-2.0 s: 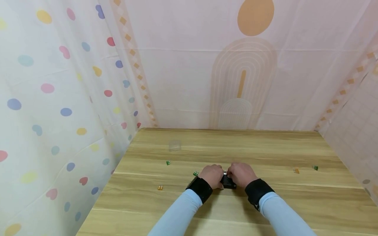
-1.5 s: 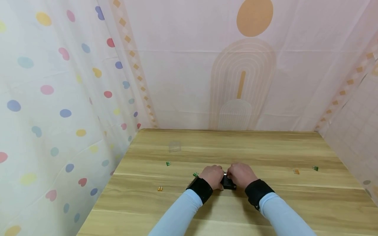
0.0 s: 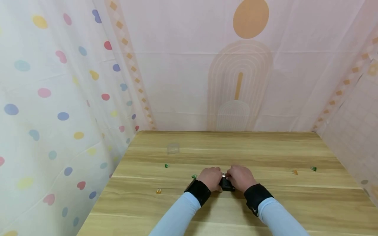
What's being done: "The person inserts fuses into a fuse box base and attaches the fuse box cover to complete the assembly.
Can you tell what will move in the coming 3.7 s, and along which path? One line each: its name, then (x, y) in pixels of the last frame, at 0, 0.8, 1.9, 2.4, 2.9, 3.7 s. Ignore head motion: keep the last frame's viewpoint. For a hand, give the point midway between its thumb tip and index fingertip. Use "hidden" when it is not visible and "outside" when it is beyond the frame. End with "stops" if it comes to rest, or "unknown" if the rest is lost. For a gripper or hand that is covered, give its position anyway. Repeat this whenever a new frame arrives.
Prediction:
left hand: (211, 184) (211, 184) (210, 183) (208, 184) (205, 184) (204, 186)
right hand: (218, 177) (218, 177) (219, 177) (222, 175) (234, 173) (259, 171)

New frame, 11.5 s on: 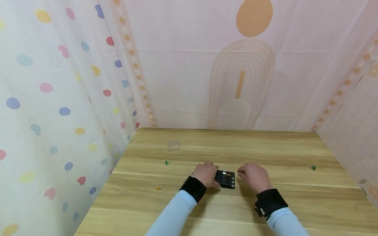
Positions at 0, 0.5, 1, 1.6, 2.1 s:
right hand: (229, 173) (223, 173) (220, 175) (219, 177) (219, 178)

